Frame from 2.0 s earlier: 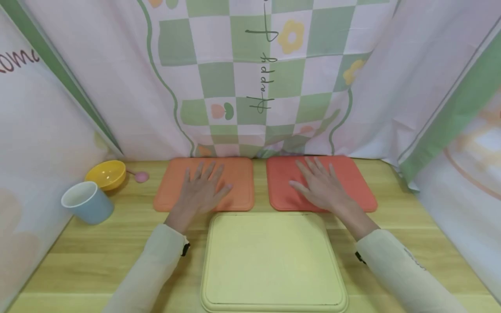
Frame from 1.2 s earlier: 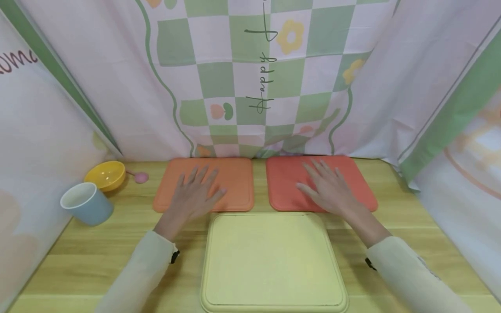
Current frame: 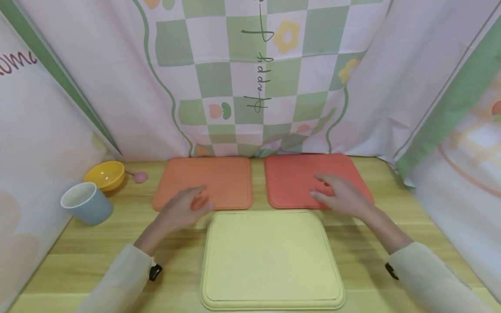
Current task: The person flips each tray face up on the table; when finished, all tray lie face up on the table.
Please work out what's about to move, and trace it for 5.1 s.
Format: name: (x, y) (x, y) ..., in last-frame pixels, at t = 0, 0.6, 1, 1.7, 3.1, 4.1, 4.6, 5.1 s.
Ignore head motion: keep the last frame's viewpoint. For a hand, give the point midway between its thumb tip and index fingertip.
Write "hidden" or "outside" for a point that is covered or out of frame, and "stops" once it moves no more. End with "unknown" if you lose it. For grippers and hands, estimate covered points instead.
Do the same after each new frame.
yellow tray: (270, 256) (270, 256) (270, 256) (269, 256) (271, 248) (270, 222) (268, 211) (270, 197)
left hand: (220, 194) (219, 211) (221, 215) (225, 221) (225, 215) (224, 183) (222, 170) (225, 161)
right hand: (322, 184) (323, 201) (325, 208) (326, 215) (324, 201) (327, 179) (326, 168) (310, 163)

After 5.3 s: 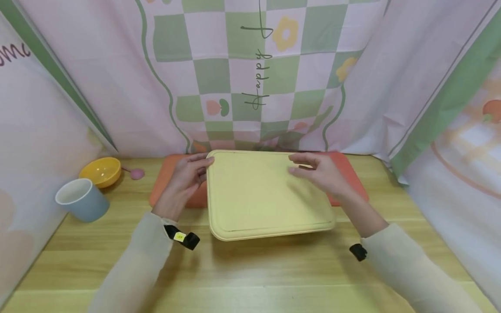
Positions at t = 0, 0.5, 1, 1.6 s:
yellow tray: (268, 191) (269, 183) (272, 176) (273, 170)
left hand: (224, 156) (225, 150) (229, 147) (231, 143)
right hand: (299, 164) (277, 175) (254, 198) (244, 198)

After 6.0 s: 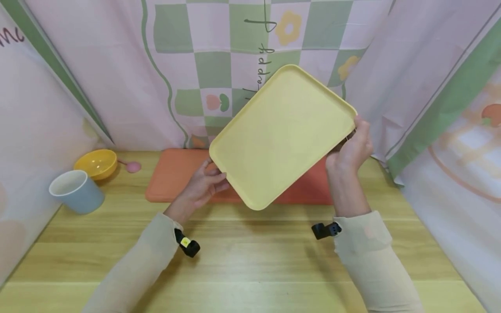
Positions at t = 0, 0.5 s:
right hand: (363, 114) (351, 115)

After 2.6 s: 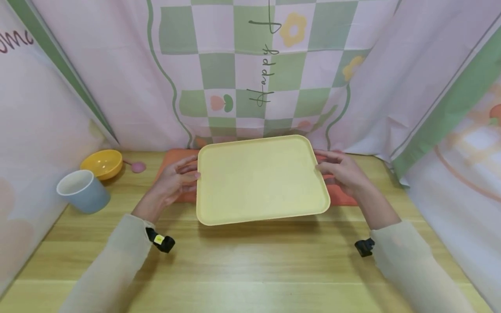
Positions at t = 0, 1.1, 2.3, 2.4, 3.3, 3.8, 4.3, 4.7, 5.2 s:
yellow tray: (260, 178) (256, 204) (257, 226) (257, 229) (257, 244) stops
left hand: (208, 165) (210, 181) (213, 197) (213, 198) (212, 208) (211, 206) (221, 189) (237, 179) (252, 172)
right hand: (324, 159) (318, 182) (318, 201) (318, 202) (321, 215) (320, 213) (322, 200) (326, 181) (333, 170)

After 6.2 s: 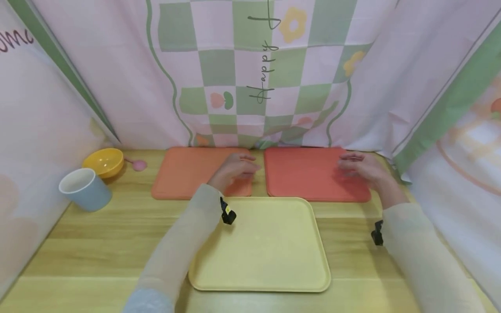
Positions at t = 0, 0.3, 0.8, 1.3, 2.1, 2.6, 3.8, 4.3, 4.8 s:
red tray: (314, 174) (314, 174) (314, 174) (314, 174) (314, 174) (315, 172) (313, 165) (312, 164) (312, 161)
left hand: (268, 163) (271, 161) (275, 161) (276, 162) (279, 162) (278, 161) (279, 157) (279, 149) (279, 143)
right hand: (348, 160) (353, 160) (360, 162) (362, 163) (366, 166) (367, 164) (366, 158) (363, 161) (362, 160)

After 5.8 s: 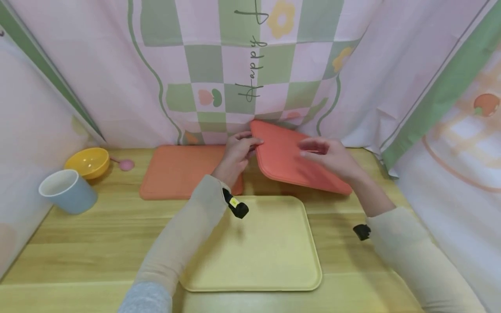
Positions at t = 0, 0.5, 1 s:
right hand: (309, 149) (282, 159) (274, 163)

